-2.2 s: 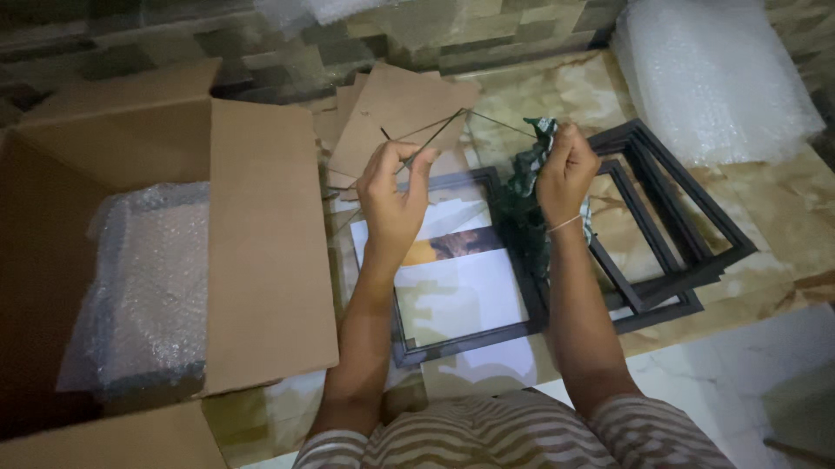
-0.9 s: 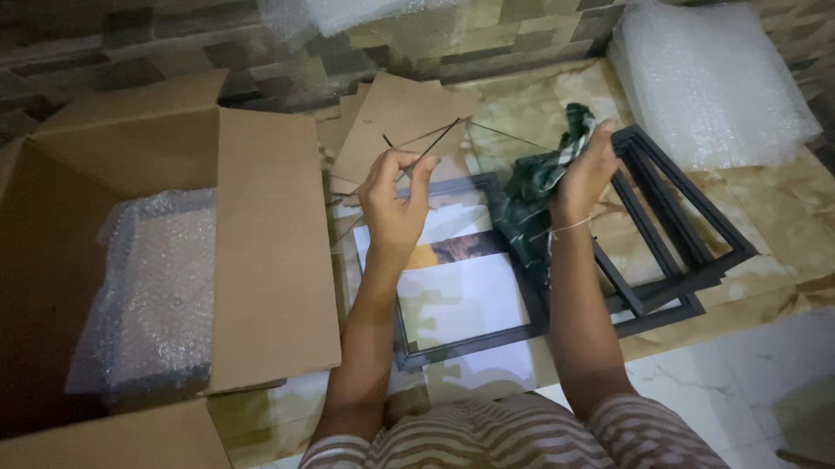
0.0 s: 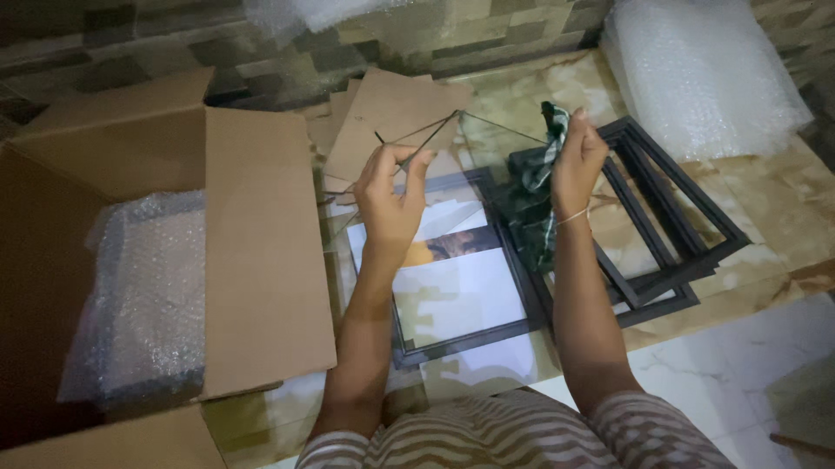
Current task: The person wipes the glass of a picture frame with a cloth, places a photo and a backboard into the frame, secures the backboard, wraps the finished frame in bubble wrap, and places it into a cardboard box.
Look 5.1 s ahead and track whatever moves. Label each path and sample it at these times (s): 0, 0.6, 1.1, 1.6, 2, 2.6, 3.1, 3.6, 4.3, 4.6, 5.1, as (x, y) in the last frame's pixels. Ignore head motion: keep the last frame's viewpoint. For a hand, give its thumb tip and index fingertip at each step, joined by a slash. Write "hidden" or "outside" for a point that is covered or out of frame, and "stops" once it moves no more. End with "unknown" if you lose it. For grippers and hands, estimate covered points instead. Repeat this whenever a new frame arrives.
green plaid cloth: (539, 189) (537, 200) (544, 203) (611, 194) (616, 207) (621, 220) stops
clear glass pane: (454, 231) (458, 233) (449, 230) (457, 232) (456, 233) (451, 235) (453, 233) (451, 221) (450, 235) (448, 246) (455, 260)
left hand: (425, 150)/(421, 159) (427, 155)/(420, 164) (419, 150)/(410, 162) (433, 157)/(422, 169) (437, 160)/(425, 170) (429, 158)/(419, 170) (425, 158)/(418, 168) (381, 153)/(386, 161) (370, 197)/(372, 186) (377, 212)/(376, 198) (362, 223)/(355, 211)
right hand: (582, 116)/(564, 146) (527, 157)/(521, 176) (502, 209)/(504, 189) (608, 173)/(630, 161) (599, 185)/(622, 164) (476, 215)/(479, 199) (477, 211)/(476, 207) (517, 175)/(519, 170) (520, 207)/(516, 191) (510, 220)/(505, 210) (513, 221)/(510, 210)

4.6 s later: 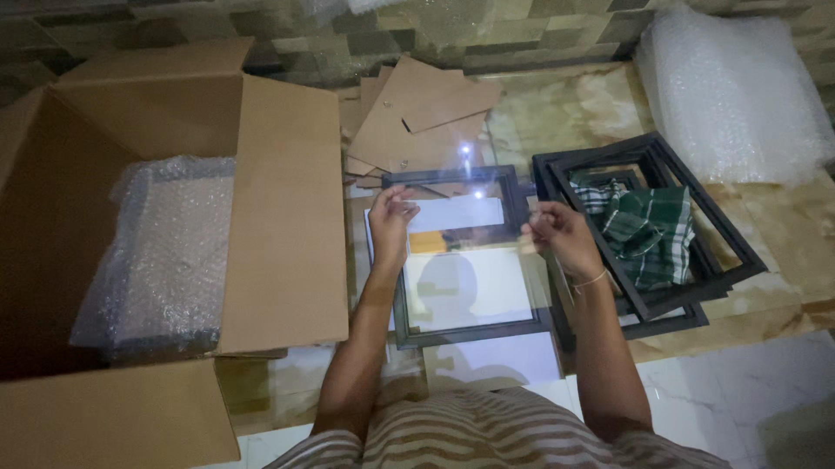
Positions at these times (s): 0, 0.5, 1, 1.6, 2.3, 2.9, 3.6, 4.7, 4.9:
clear glass pane: (467, 241) (472, 256) (466, 257) (460, 256) stops
left hand: (399, 199)/(400, 186) (383, 209)/(377, 196) (394, 222)/(381, 212) stops
right hand: (533, 222)/(529, 211) (535, 223)/(533, 212) (524, 232)/(518, 224) (518, 234)/(516, 223) (513, 233)/(519, 220) (510, 237)/(518, 220) (505, 239)/(516, 221) (538, 232)/(529, 215) (534, 233)/(527, 216)

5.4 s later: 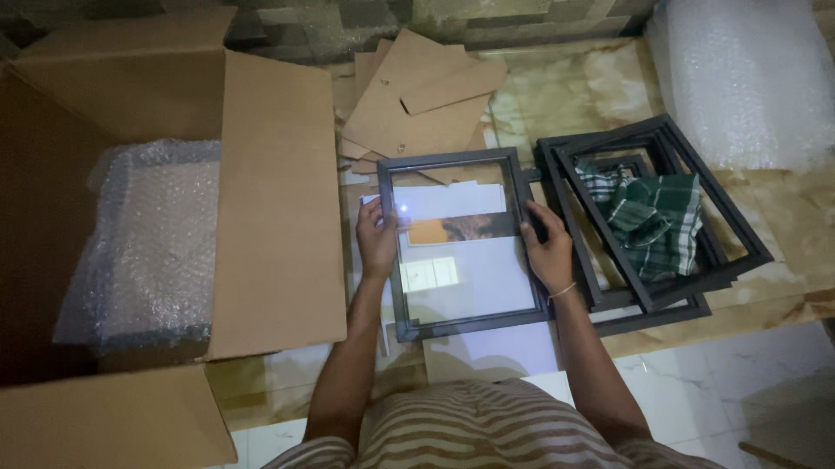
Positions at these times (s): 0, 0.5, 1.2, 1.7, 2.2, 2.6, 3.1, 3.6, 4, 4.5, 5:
clear glass pane: (459, 241) (461, 237) (462, 235) (463, 232) (463, 227) (463, 230) (469, 232) (468, 222) (480, 217) (491, 216) (494, 216)
black picture frame: (459, 241) (461, 237) (462, 235) (463, 232) (463, 227) (463, 230) (468, 233) (467, 222) (480, 217) (492, 216) (496, 216)
left hand: (394, 211)/(380, 198) (395, 206)/(376, 197) (395, 210)/(380, 200) (389, 206)/(382, 194) (383, 203)/(379, 187) (376, 209)/(369, 196) (387, 211)/(380, 199) (385, 202)/(376, 191) (406, 193)/(399, 181) (407, 228)/(412, 214) (426, 230)/(424, 229)
right hand: (524, 225)/(528, 203) (516, 223)/(545, 185) (527, 217)/(538, 195) (529, 218)/(538, 197) (528, 215)/(537, 191) (529, 213)/(534, 188) (528, 226)/(539, 189) (545, 211)/(559, 183) (551, 189)/(547, 189) (571, 187)/(561, 208) (576, 189)/(565, 207)

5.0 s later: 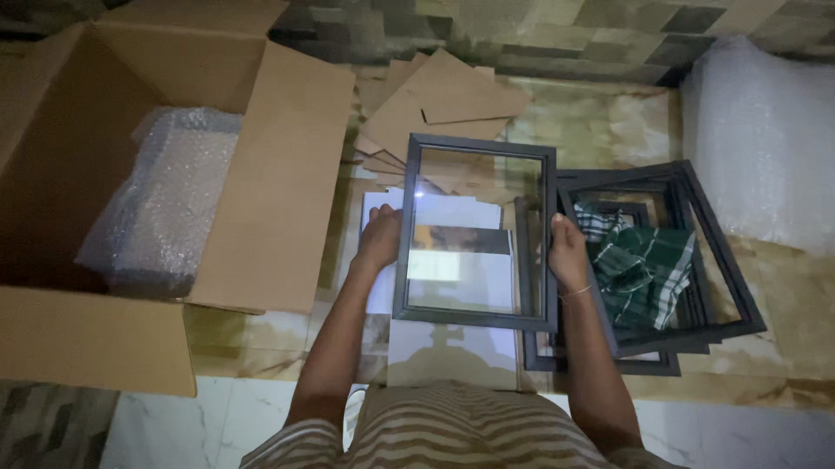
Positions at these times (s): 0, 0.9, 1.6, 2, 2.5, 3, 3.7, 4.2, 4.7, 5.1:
clear glass pane: (478, 229) (475, 227) (483, 252) (461, 240) hidden hidden hidden hidden hidden hidden
black picture frame: (478, 229) (475, 227) (470, 234) (461, 239) (457, 238) stops
photo print with white sheet: (454, 301) (424, 266) (448, 240) (423, 170) (451, 223) (460, 232) (467, 254) (460, 244) stops
left hand: (408, 229)/(409, 229) (385, 205)/(381, 197) (496, 224)/(496, 214) (424, 104)/(426, 96) (416, 146)/(425, 150) (392, 164)/(395, 167) (432, 227)/(419, 206) (431, 225)/(419, 203) (402, 219)/(388, 211) (405, 227)/(390, 216)
right hand: (559, 219)/(546, 234) (556, 216)/(547, 230) (542, 213)/(534, 218) (521, 229)/(527, 232) (517, 225)/(531, 219) (525, 217)/(516, 210) (520, 228)/(530, 214) (492, 220)/(498, 196) (499, 230)/(516, 205) (495, 227)/(503, 207)

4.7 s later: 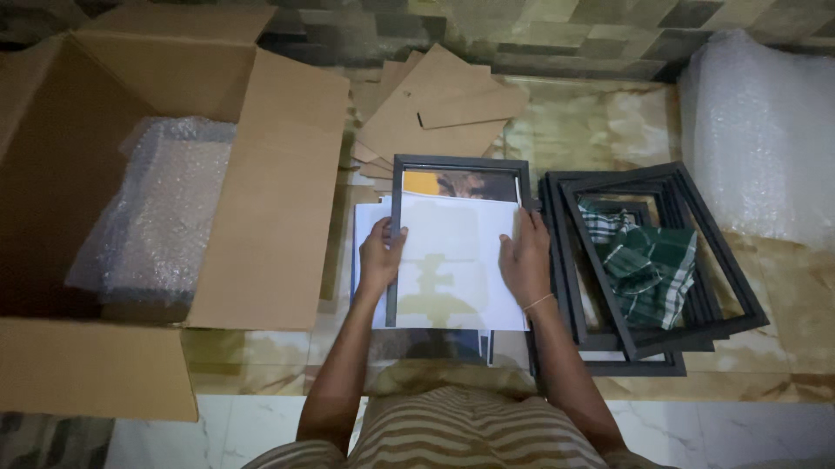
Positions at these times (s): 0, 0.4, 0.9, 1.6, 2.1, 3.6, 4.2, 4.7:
brown backboard with stand: (437, 111) (437, 111) (437, 111) (437, 111) (437, 111) (436, 101) (453, 103) (485, 117)
left hand: (405, 228)/(390, 220) (408, 236)/(391, 224) (411, 234)/(394, 224) (410, 234)/(396, 223) (410, 235)/(395, 222) (398, 240)/(393, 228) (390, 256)/(385, 242) (392, 233)/(388, 221)
right hand: (504, 238)/(521, 212) (501, 235)/(508, 214) (501, 233)/(512, 213) (495, 234)/(515, 213) (498, 234)/(518, 208) (493, 127)/(489, 131) (501, 116)/(500, 119) (541, 129)/(538, 133)

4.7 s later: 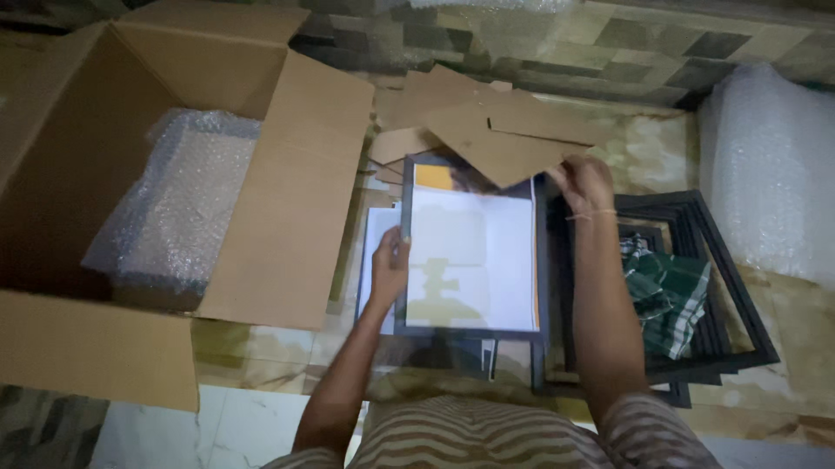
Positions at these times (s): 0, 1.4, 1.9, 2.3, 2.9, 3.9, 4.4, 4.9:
brown backboard with stand: (509, 137) (487, 232) (483, 236) stops
left hand: (405, 242)/(402, 230) (423, 236)/(411, 215) (423, 237)/(411, 216) (422, 238)/(411, 216) (422, 239)/(410, 208) (488, 250)/(490, 231) stops
right hand: (562, 151)/(559, 155) (546, 220)/(544, 212) (526, 229)/(541, 215) (502, 229)/(517, 208) (501, 227)/(517, 208) (510, 231)/(525, 208) (567, 258)/(574, 243) (581, 278)/(595, 254)

